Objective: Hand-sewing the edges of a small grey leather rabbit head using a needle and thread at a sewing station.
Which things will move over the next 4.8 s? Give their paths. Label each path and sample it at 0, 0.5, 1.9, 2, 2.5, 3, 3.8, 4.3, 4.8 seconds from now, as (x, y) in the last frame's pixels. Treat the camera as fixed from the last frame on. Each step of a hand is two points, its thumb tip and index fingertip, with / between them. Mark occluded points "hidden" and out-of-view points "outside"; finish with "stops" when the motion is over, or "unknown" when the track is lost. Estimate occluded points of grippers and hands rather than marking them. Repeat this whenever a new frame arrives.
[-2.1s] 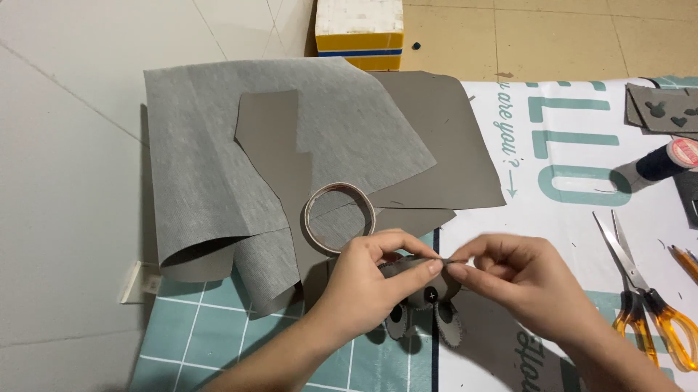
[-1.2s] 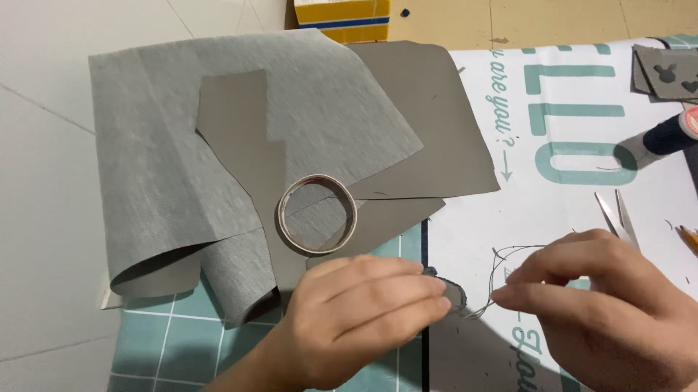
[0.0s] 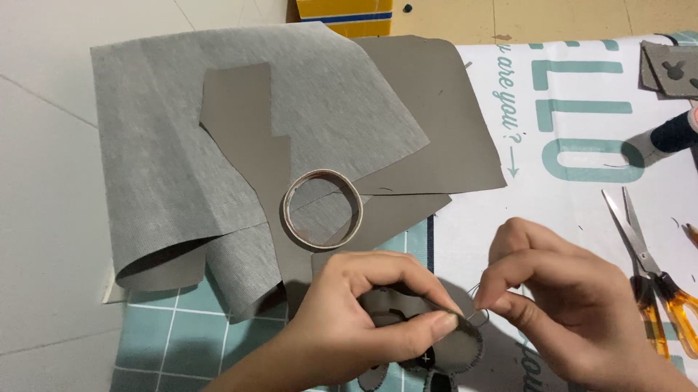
grey leather rabbit head: (436, 340) (433, 326) (465, 307) (465, 307) (466, 315) (436, 344) (430, 318) (421, 295) (424, 310)
needle with dark thread: (476, 310) (469, 301) (492, 321) (491, 322) (483, 320) (468, 309) (455, 283) (440, 256) (511, 225)
left hand: (448, 320)/(451, 316) (448, 304)/(445, 299) (446, 338)/(452, 322) (444, 331)/(452, 322) (458, 320)/(454, 325) (449, 316)/(449, 309) (446, 288)/(442, 286) (433, 263)/(429, 262) (439, 279)/(435, 276)
right hand: (488, 294)/(479, 307) (465, 290)/(465, 305) (550, 267)/(505, 306) (546, 270)/(505, 305) (547, 266)/(498, 302) (476, 295)/(472, 308) (468, 282)/(462, 287) (471, 275)/(451, 272) (554, 188)/(549, 225)

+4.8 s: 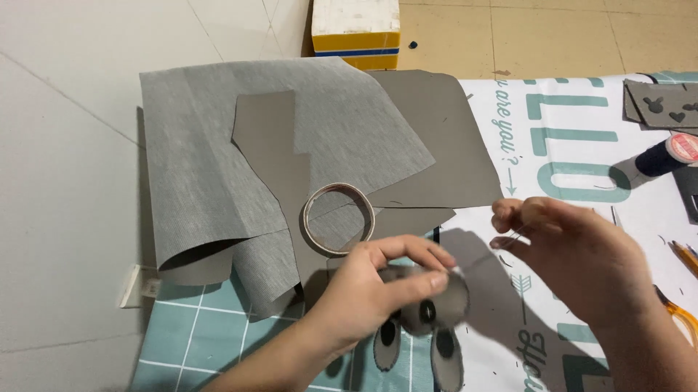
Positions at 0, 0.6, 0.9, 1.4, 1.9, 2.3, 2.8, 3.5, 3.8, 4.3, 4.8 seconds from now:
grey leather rabbit head: (431, 306) (439, 327) (444, 324) (435, 309) (447, 339) (441, 308) (435, 311) (436, 320) (447, 331) stops
needle with dark thread: (508, 236) (491, 264) (500, 286) (475, 275) (484, 276) (470, 278) (449, 280) (480, 278) (554, 206) (588, 184) (617, 179)
left hand: (445, 278)/(441, 276) (458, 297)/(444, 301) (457, 294)/(447, 299) (449, 281)/(437, 285) (465, 315)/(451, 315) (448, 281)/(439, 286) (443, 293)/(437, 290) (442, 299)/(443, 299) (464, 303)/(455, 308) (462, 307)/(448, 312) (458, 305)/(448, 304)
right hand: (545, 204)/(542, 237) (505, 226)/(463, 227) (502, 331)/(461, 247) (519, 264)/(514, 277) (496, 227)/(487, 247) (488, 251)/(469, 213) (466, 275)/(463, 288) (500, 262)/(496, 272) (528, 237)/(532, 225) (552, 226)/(568, 201) (586, 219)/(600, 190)

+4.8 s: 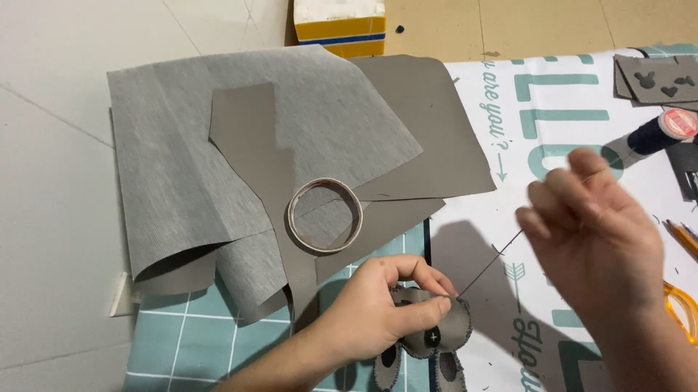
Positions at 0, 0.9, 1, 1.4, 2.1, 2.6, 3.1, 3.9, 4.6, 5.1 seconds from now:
grey leather rabbit head: (434, 330) (433, 332) (434, 334) (429, 328) (430, 326) (425, 312) (420, 275) (422, 280) (413, 274) (400, 251)
needle with dark thread: (605, 163) (460, 294) (460, 293) (464, 288) (469, 265) (457, 263) (456, 259) (451, 258) (552, 177) (498, 230)
left hand: (446, 302)/(435, 302) (446, 304)/(441, 301) (449, 306)/(445, 303) (443, 300)/(449, 299) (442, 299)/(451, 300) (439, 285)/(451, 283) (440, 276)/(440, 251) (437, 267)/(440, 262) (426, 264)/(429, 262) (410, 242)/(412, 239)
right hand: (575, 207)/(589, 176) (465, 294)/(467, 302) (462, 291)/(466, 300) (472, 290)/(455, 277) (478, 248)/(475, 251) (477, 252)/(466, 250) (458, 272)/(457, 281) (454, 271)/(453, 278) (567, 192)/(529, 156) (500, 218)/(497, 202)

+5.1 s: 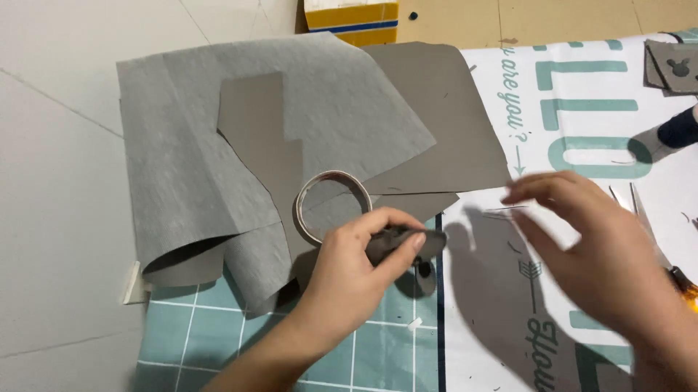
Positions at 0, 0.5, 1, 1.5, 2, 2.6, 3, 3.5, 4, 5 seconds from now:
grey leather rabbit head: (409, 246) (409, 247) (422, 257) (429, 264) (414, 271) (420, 269) (433, 274) (435, 267) stops
small white scrap: (414, 324) (412, 329) (470, 271) hidden hidden hidden hidden hidden hidden hidden
left hand: (419, 238)/(421, 234) (425, 253)/(424, 223) (441, 270)/(438, 236) (447, 278)/(451, 242) (445, 277)/(448, 258) (446, 277)/(459, 250) (451, 284)/(462, 254) (447, 279)/(459, 249) (445, 277)/(457, 247) (443, 275)/(454, 246)
right hand: (516, 213)/(513, 197) (421, 329)/(410, 322) (474, 282)/(477, 275) (469, 273)/(459, 260) (450, 274)/(447, 268) (457, 260)/(448, 260) (587, 226)/(571, 219) outside outside outside

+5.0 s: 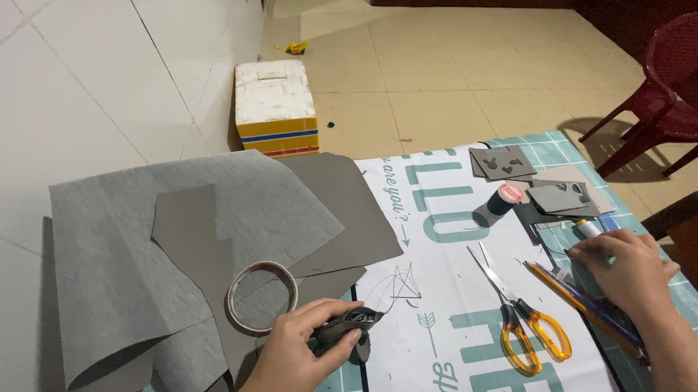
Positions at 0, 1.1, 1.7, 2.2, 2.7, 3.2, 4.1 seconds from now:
grey leather rabbit head: (349, 326) (348, 329) (354, 342) (352, 342) (358, 338) (359, 334) (359, 332)
left hand: (356, 333)/(364, 307) (357, 336)/(363, 312) (370, 348)/(375, 316) (368, 352)/(375, 326) (371, 347)/(378, 316) (371, 343)/(379, 315) (366, 341)/(373, 310)
right hand: (577, 252)/(577, 254) (557, 227)/(551, 230) (385, 327)/(387, 329) (361, 345)/(375, 337) (496, 259)/(488, 244) (576, 248)/(569, 248) (541, 253)/(533, 256)

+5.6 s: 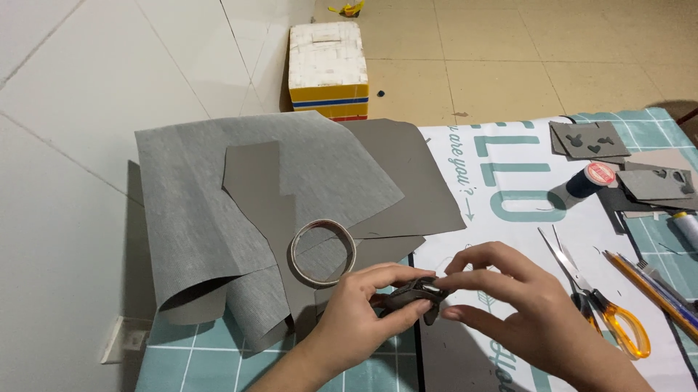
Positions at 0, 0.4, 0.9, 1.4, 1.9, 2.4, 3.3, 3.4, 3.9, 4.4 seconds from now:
left hand: (426, 303)/(436, 277) (426, 295)/(434, 281) (427, 297)/(436, 284) (436, 313)/(437, 288) (438, 324)/(440, 288) (430, 309)/(431, 280) (421, 291)/(425, 286) (422, 291)/(422, 287) (423, 286)/(424, 287) (425, 291)/(427, 292)
right hand: (447, 310)/(438, 287) (438, 300)/(435, 298) (436, 298)/(431, 289) (443, 292)/(435, 260) (376, 231)/(379, 235) (437, 275)/(439, 286) (434, 296)/(440, 298) (432, 294)/(438, 299) (458, 310)/(441, 274) (495, 227)/(478, 237)

